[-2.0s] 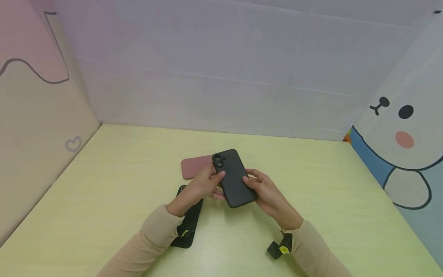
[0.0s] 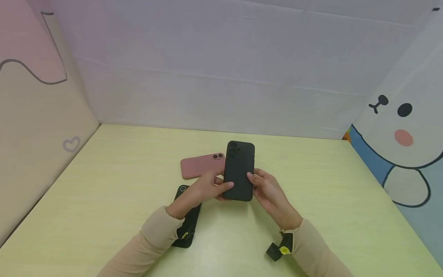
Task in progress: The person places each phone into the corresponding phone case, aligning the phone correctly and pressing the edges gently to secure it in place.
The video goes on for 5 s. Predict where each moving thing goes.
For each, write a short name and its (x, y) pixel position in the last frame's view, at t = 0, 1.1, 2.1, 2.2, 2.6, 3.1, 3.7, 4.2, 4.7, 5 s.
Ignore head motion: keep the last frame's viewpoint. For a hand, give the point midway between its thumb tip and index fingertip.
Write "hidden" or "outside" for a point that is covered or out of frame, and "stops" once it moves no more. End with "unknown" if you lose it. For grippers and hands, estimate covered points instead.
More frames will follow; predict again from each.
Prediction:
phone in black case with two vertical lenses: (239, 171) (238, 180) (237, 185) (238, 185) (236, 179) (234, 169) (236, 166) (234, 171) (236, 172) (237, 172)
left hand: (232, 180) (226, 182) (225, 188) (225, 187) (220, 180) (213, 162) (216, 165) stops
right hand: (245, 173) (254, 165) (257, 168) (257, 168) (257, 165) (258, 166) (259, 162) (257, 164) (259, 165) (260, 164)

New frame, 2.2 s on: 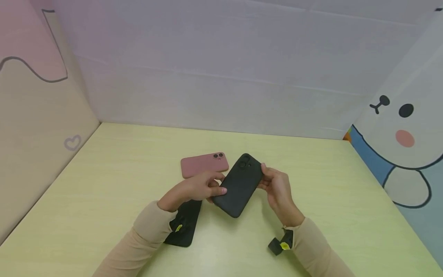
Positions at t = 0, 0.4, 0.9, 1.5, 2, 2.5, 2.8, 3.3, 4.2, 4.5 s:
phone in black case with two vertical lenses: (239, 185) (237, 178) (235, 168) (237, 165) (235, 170) (237, 171) (238, 172) (238, 174) (240, 177) (237, 169)
left hand: (226, 186) (221, 179) (214, 161) (217, 164) (215, 165) (217, 165) (219, 164) (221, 167) (216, 171) (215, 164)

